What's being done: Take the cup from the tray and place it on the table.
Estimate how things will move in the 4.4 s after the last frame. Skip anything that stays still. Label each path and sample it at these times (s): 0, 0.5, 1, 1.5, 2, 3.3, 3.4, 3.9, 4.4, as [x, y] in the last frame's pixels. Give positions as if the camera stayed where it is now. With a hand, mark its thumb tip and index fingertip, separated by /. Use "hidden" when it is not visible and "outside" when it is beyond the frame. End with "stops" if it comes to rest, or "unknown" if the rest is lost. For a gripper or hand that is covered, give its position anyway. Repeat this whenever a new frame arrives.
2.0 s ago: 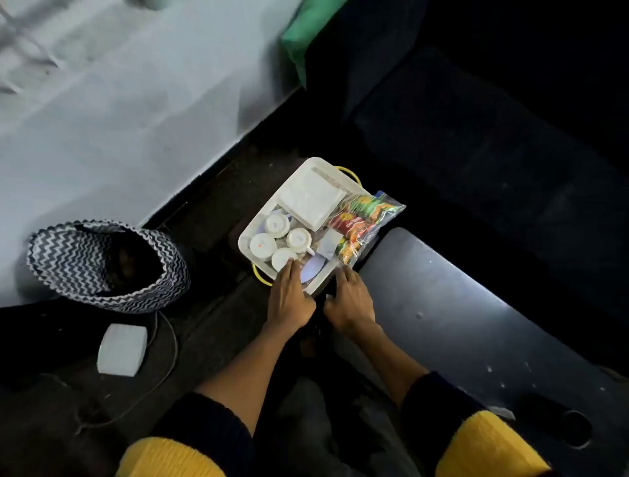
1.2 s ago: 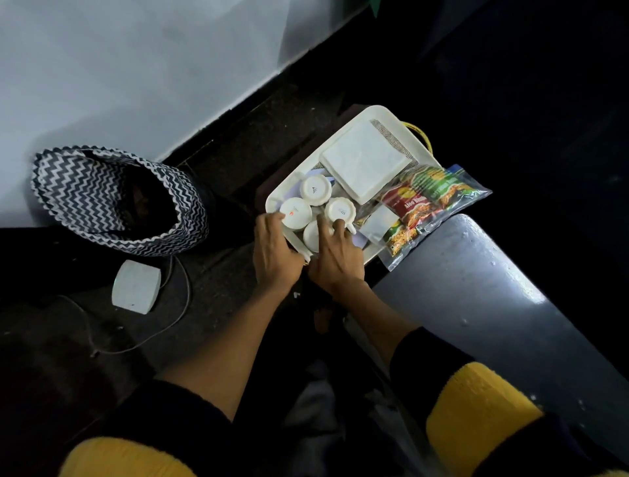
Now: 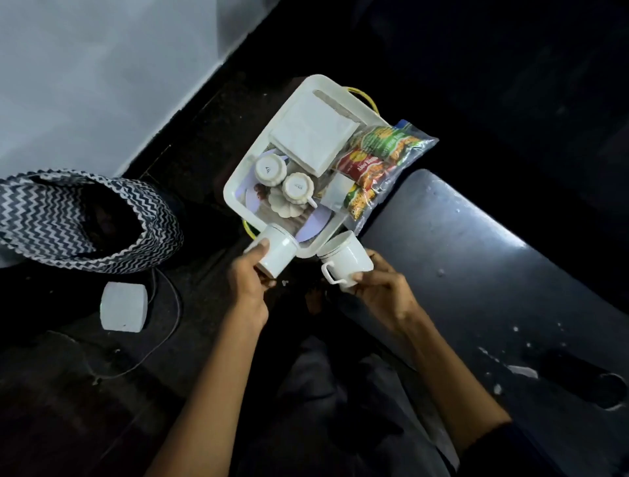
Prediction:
plain white cup: [273, 250] [414, 299] [442, 339] [441, 318] [443, 320] [447, 325] [448, 323] stops
plain white cup: [346, 260] [477, 323] [522, 374] [502, 346] [495, 351] [502, 353] [506, 356] [515, 363] [521, 365]
left hand: [268, 243]/[271, 246] [420, 319]/[415, 290] [452, 362]/[439, 325] [452, 338]/[434, 309] [445, 343]/[433, 305] [449, 344]/[451, 309] [451, 342]/[449, 307] stops
right hand: [355, 281]/[348, 258] [468, 350]/[454, 304] [501, 389]/[507, 344] [467, 349]/[497, 334] [463, 359]/[484, 337] [467, 354]/[484, 325] [469, 357]/[485, 329] [476, 363]/[493, 337] [476, 361]/[495, 338]

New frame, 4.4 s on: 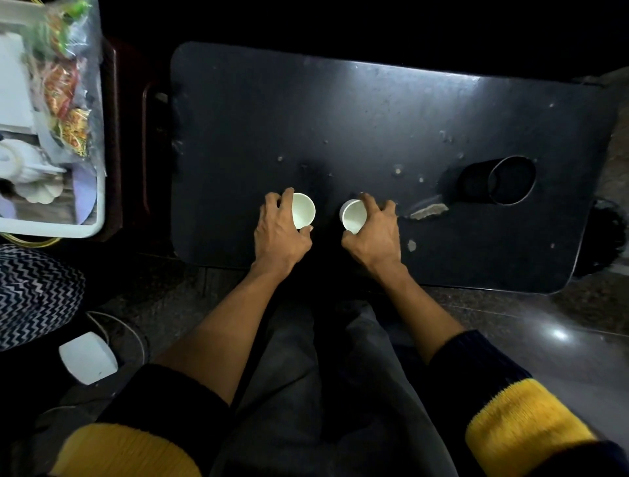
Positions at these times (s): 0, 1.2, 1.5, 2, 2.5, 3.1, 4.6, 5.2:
white cup with scalloped base: outside outside outside outside outside outside [294, 161] [300, 166]
white cup with scalloped base: [16, 160] [16, 160] [16, 160] [16, 160] [6, 163] outside [375, 158] [369, 167]
left hand: [310, 230]/[289, 192] [319, 232]/[288, 186] [273, 211]/[251, 174] [33, 194]/[18, 165] [2, 190]/outside outside [310, 183]/[288, 151] [312, 188]/[298, 152]
right hand: [348, 235]/[363, 197] [335, 232]/[363, 186] [293, 207]/[307, 164] [42, 177]/[62, 140] [8, 208]/outside outside [358, 177]/[380, 141] [350, 172]/[379, 153]

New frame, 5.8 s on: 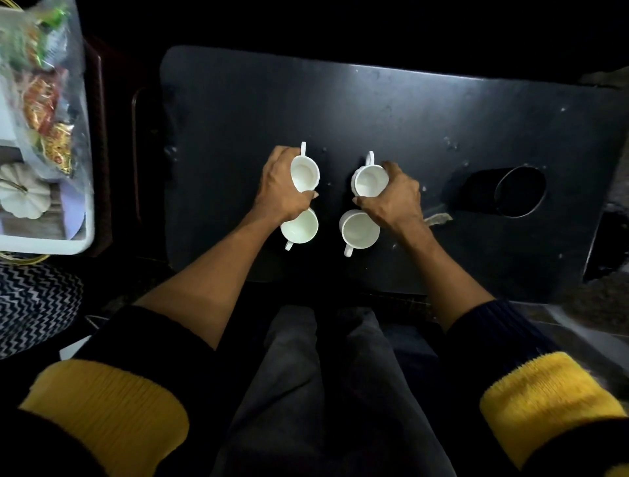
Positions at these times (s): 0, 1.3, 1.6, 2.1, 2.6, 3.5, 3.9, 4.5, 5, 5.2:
left hand: [317, 196]/[301, 160] [318, 198]/[300, 164] [318, 199]/[300, 162] [304, 221]/[272, 191] [313, 244]/[287, 210] [313, 245]/[287, 215] stops
right hand: [355, 196]/[379, 173] [348, 197]/[374, 175] [347, 201]/[380, 174] [335, 235]/[376, 226] [344, 247]/[375, 226] stops

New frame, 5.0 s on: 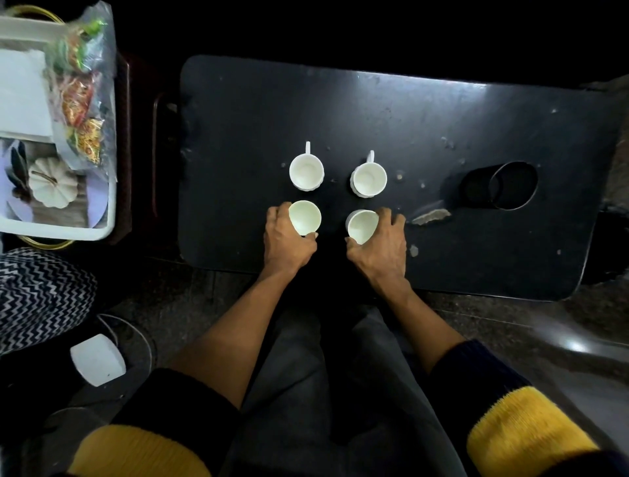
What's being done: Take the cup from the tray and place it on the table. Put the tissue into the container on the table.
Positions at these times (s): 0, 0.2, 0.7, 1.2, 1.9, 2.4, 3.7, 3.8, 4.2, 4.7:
stack of white tissues: [24, 94] [24, 94] [24, 94] [24, 94] [24, 94] [15, 101] [245, 119] [310, 124] [502, 149] [581, 181]
left hand: [317, 235]/[292, 207] [317, 237]/[291, 208] [283, 223]/[259, 197] [93, 177]/[79, 161] [28, 158]/[35, 150] [9, 132]/[10, 133] [209, 124]/[200, 104] [276, 123]/[270, 106] [488, 138]/[487, 133] [559, 173]/[570, 163]
right hand: [344, 240]/[376, 215] [344, 241]/[376, 215] [311, 206]/[323, 176] [76, 165]/[83, 135] [26, 131]/[24, 109] [14, 82]/[15, 29] [254, 100]/[269, 98] [340, 117]/[349, 108] [531, 173]/[535, 152] [599, 202]/[602, 204]

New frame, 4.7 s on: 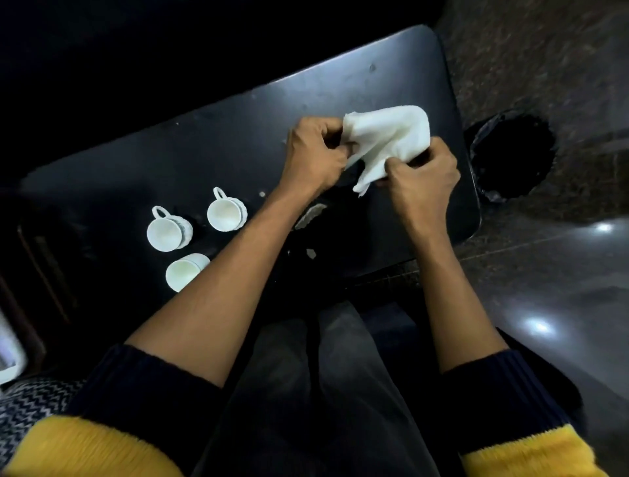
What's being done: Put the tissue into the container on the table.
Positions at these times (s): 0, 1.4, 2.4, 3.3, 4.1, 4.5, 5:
stack of white tissues: [386, 141] [352, 157] [320, 172] [281, 188] [282, 192] [286, 200] [286, 200]
black cylindrical container: hidden [344, 175] [308, 192] [281, 207] [281, 206] [285, 203] [285, 203]
left hand: [352, 148]/[358, 134] [327, 149]/[319, 146] [294, 187]/[293, 183] [268, 229]/[257, 201] [259, 234]/[249, 199] [169, 236]/[171, 213] outside
right hand: [395, 160]/[403, 159] [364, 173]/[381, 165] [322, 190]/[332, 181] [276, 197]/[294, 174] [280, 204]/[306, 188] [172, 226]/[168, 208] outside

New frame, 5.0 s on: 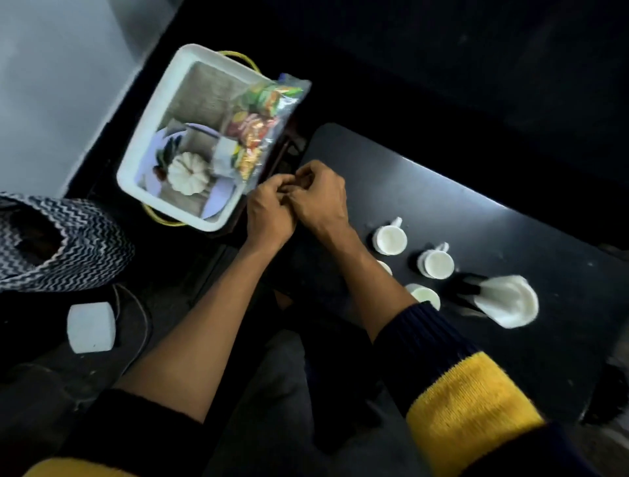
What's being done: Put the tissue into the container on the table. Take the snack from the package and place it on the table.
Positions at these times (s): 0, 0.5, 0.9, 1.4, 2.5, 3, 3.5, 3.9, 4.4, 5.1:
clear zip bag of snack packets: [255, 130] [257, 122] [264, 127] [271, 149] [318, 225] [311, 230] [314, 235] [311, 234] [321, 231] [327, 234]
left hand: [293, 195]/[296, 182] [206, 164]/[208, 148] [238, 162]/[231, 143] [234, 136]/[247, 142] [276, 226]/[277, 217] [275, 226]/[272, 220] [329, 204]/[314, 207] [326, 206]/[321, 214] [333, 203]/[333, 208] [281, 230]/[281, 234]
right hand: [282, 188]/[296, 180] [239, 136]/[263, 122] [244, 133]/[259, 141] [260, 150]/[265, 154] [358, 208]/[364, 215] [354, 212]/[352, 209] [327, 224]/[330, 226] [339, 220]/[345, 224] [334, 207]/[320, 215] [333, 222]/[328, 220]

